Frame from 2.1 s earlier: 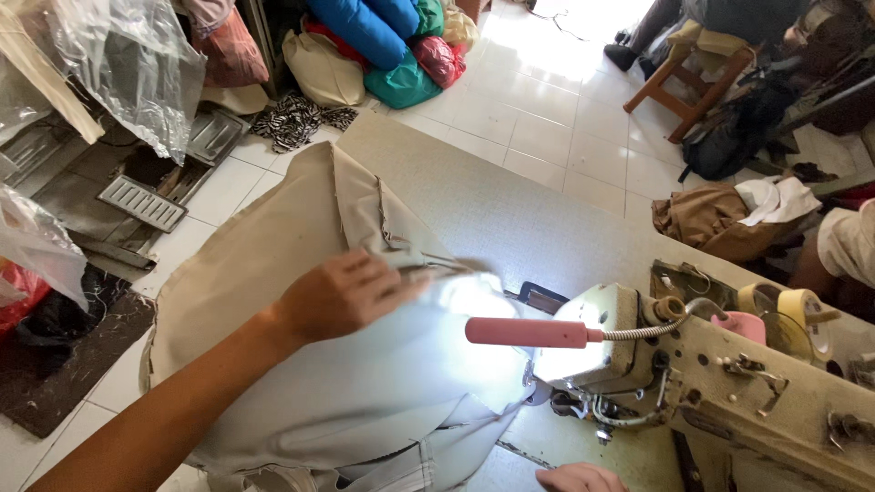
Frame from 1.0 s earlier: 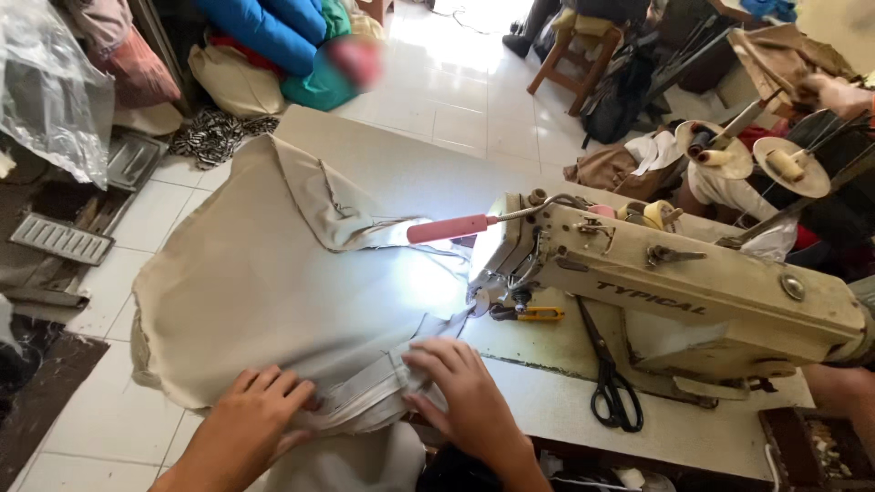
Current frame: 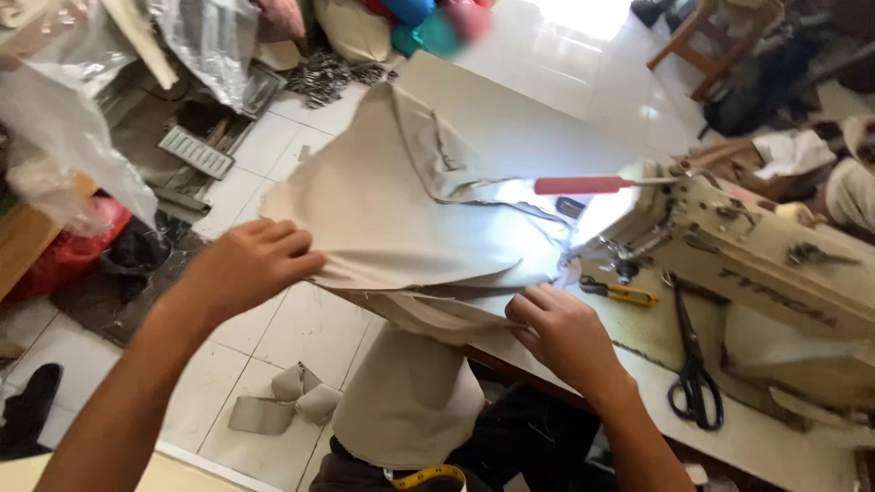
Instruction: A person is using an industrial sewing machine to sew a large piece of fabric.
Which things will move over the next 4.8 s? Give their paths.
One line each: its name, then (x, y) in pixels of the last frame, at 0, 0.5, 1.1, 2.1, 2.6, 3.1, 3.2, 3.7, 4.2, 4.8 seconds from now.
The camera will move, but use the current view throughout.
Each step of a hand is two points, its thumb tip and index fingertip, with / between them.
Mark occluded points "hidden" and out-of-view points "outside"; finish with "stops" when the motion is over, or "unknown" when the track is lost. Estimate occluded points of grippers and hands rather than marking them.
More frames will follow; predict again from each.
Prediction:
large light grey fabric piece: (410, 225) (399, 263) (415, 260) (429, 249) (430, 245) (436, 235) (436, 233) (444, 238) (430, 239) (416, 237)
left hand: (313, 274)/(312, 268) (309, 351)/(319, 346) (522, 349)/(546, 324) (524, 361)/(535, 341) (493, 345)/(503, 309) (515, 315)/(500, 293) (510, 329)/(501, 294) (537, 305)/(547, 236) (518, 319)/(526, 317) (529, 315)/(535, 321)
right hand: (512, 330)/(519, 322) (523, 356)/(524, 361) (538, 380)/(526, 368) (533, 376)/(528, 366) (546, 370)/(532, 364) (551, 361)/(539, 354) (549, 362)/(537, 355) (533, 363)/(526, 357) (534, 364)/(526, 358) (621, 296)/(631, 292)

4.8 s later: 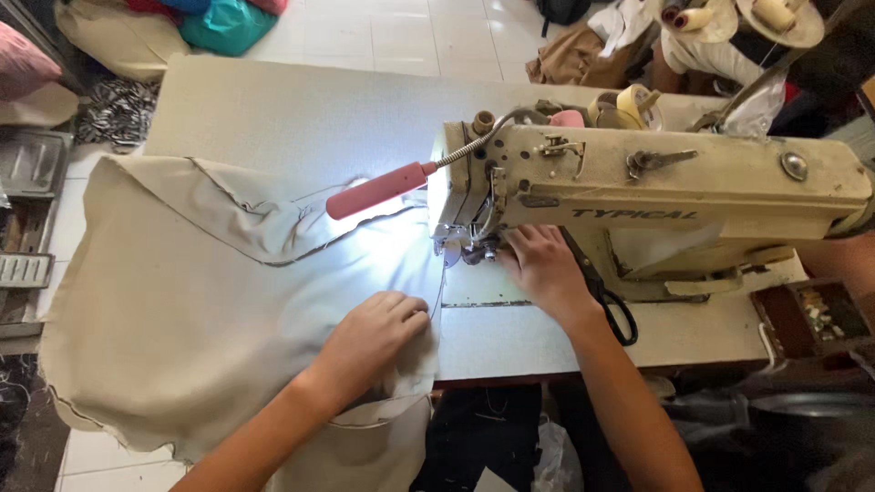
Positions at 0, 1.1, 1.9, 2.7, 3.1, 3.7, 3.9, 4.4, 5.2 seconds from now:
yellow thread snips: hidden (452, 299) (445, 292) (447, 285) (451, 280) (452, 276) (451, 273) (450, 269) (452, 265)
right hand: (496, 256)/(505, 247) (443, 308)/(468, 301) (437, 302)/(459, 293) (439, 296)/(460, 286) (446, 287)/(463, 277) (447, 286)/(464, 275) (448, 279)/(467, 270) (447, 276)/(464, 267) (449, 270)/(451, 248)

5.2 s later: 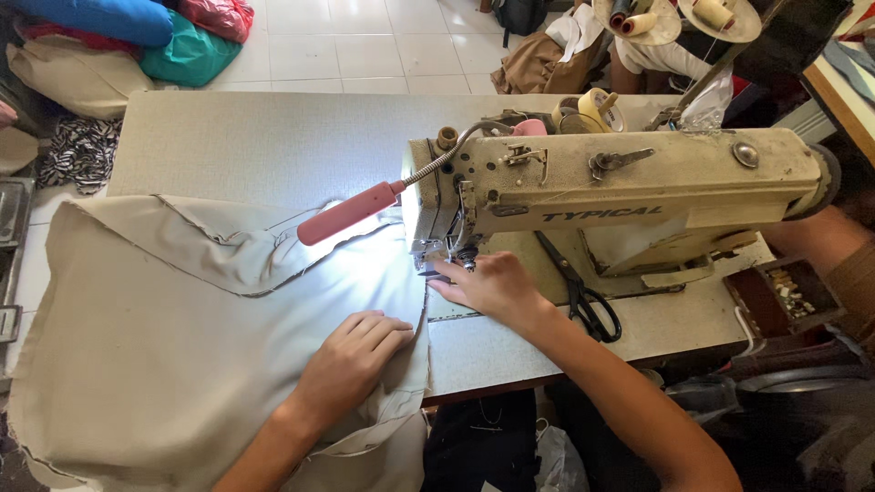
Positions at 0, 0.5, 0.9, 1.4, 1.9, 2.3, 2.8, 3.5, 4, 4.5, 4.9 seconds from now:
yellow thread snips: (437, 277) (437, 276) (442, 275) (438, 272) (463, 269) (484, 267) stops
left hand: (395, 341)/(406, 340) (395, 342)/(407, 340) (391, 342)/(406, 339) (392, 343)/(407, 337) (392, 339)/(406, 335) (395, 333)/(412, 334) (394, 349)/(400, 342) (410, 354)/(403, 330) (415, 352)/(411, 326) stops
right hand: (434, 282)/(435, 260) (435, 283)/(437, 262) (440, 279)/(442, 258) (433, 277)/(445, 257) (445, 287)/(479, 285) (428, 351)/(416, 346) (418, 369)/(405, 361) (425, 343)/(410, 320) (434, 344)/(415, 319) (440, 343)/(417, 317) (439, 334)/(419, 310)

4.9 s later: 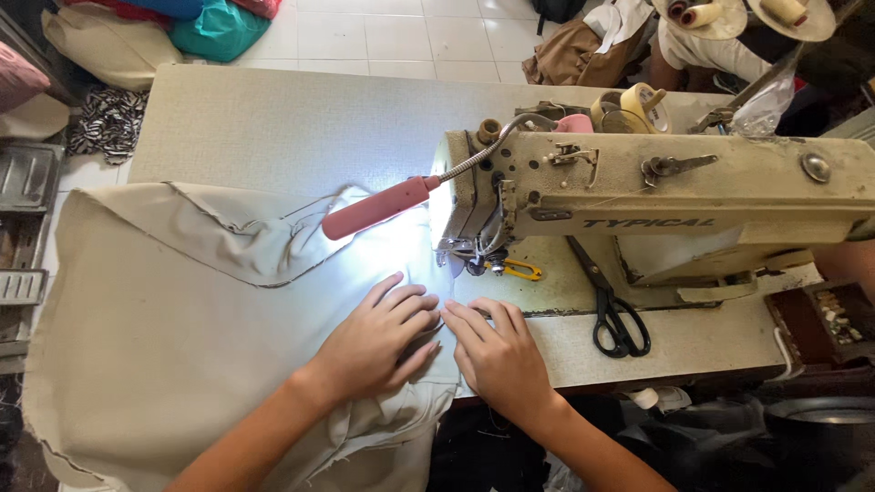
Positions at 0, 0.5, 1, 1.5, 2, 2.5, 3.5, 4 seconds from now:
left hand: (438, 347)/(437, 322) (431, 327)/(433, 310) (430, 326)/(438, 316) (437, 327)/(437, 318) (433, 321)/(430, 317) (433, 318)/(432, 309) (437, 320)/(428, 317) (436, 312)/(427, 310)
right hand: (462, 336)/(444, 310) (456, 333)/(441, 307) (440, 344)/(444, 338) (445, 342)/(443, 318) (445, 334)/(443, 312) (439, 338)/(440, 323) (439, 337)/(442, 329) (439, 328)/(441, 318)

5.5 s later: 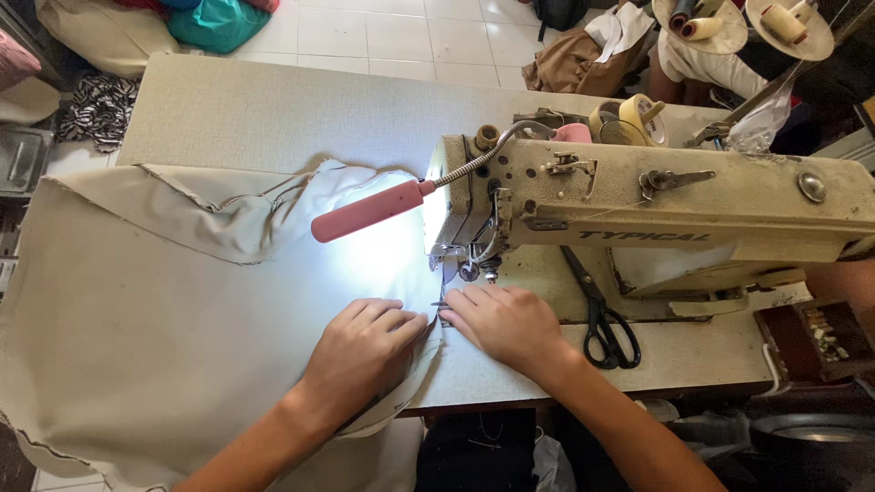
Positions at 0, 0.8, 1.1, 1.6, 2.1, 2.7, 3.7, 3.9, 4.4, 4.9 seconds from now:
yellow thread snips: (451, 305) (453, 290) (451, 290) (453, 275) (456, 275) (452, 275) (450, 276) (450, 276) (480, 269) (514, 261)
right hand: (444, 313)/(460, 306) (451, 295)/(469, 290) (449, 295)/(469, 291) (463, 287)/(458, 264) (464, 284)/(462, 263) (458, 281)/(453, 256) (455, 282)/(450, 258) (451, 281)/(445, 258) (454, 282)/(467, 272) (466, 320)/(472, 303)

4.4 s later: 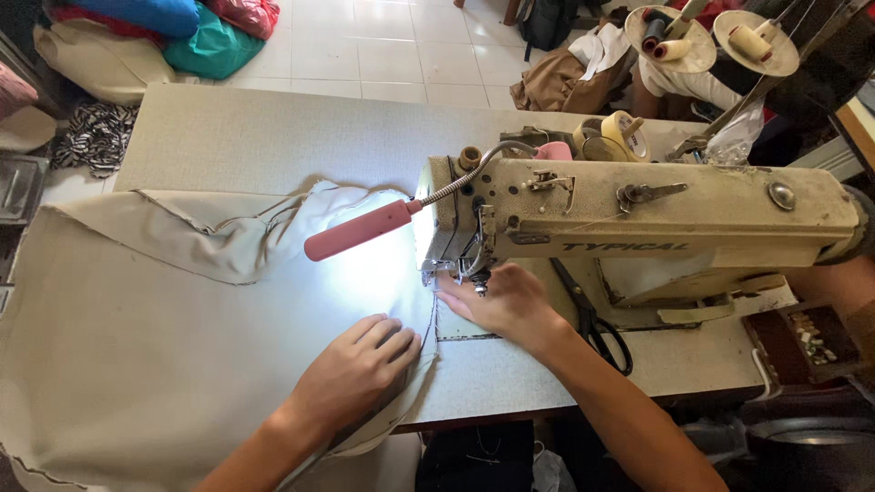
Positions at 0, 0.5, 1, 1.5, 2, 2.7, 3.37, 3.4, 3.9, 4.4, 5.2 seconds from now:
large light grey fabric piece: (212, 329) (217, 329) (219, 326) (222, 324) (225, 322) (223, 317) (224, 313) stops
yellow thread snips: (471, 281) (504, 272) stops
left hand: (402, 353)/(415, 340) (403, 350)/(420, 338) (422, 355)/(421, 350) (428, 355)/(426, 347) (422, 352)/(425, 342) (418, 330)/(424, 320) (418, 343)/(426, 334) (418, 345)/(428, 334) (417, 326)/(428, 315) (418, 315)/(424, 310) (417, 318)/(431, 301)
right hand: (448, 295)/(460, 285) (460, 331)/(465, 314) (441, 372)/(431, 364) (450, 364)/(434, 346) (446, 357)/(432, 334) (438, 345)/(434, 327) (444, 350)/(435, 339) (444, 351)/(435, 339) (440, 334)/(434, 320) (438, 327)/(428, 309) (821, 218)/(792, 229)

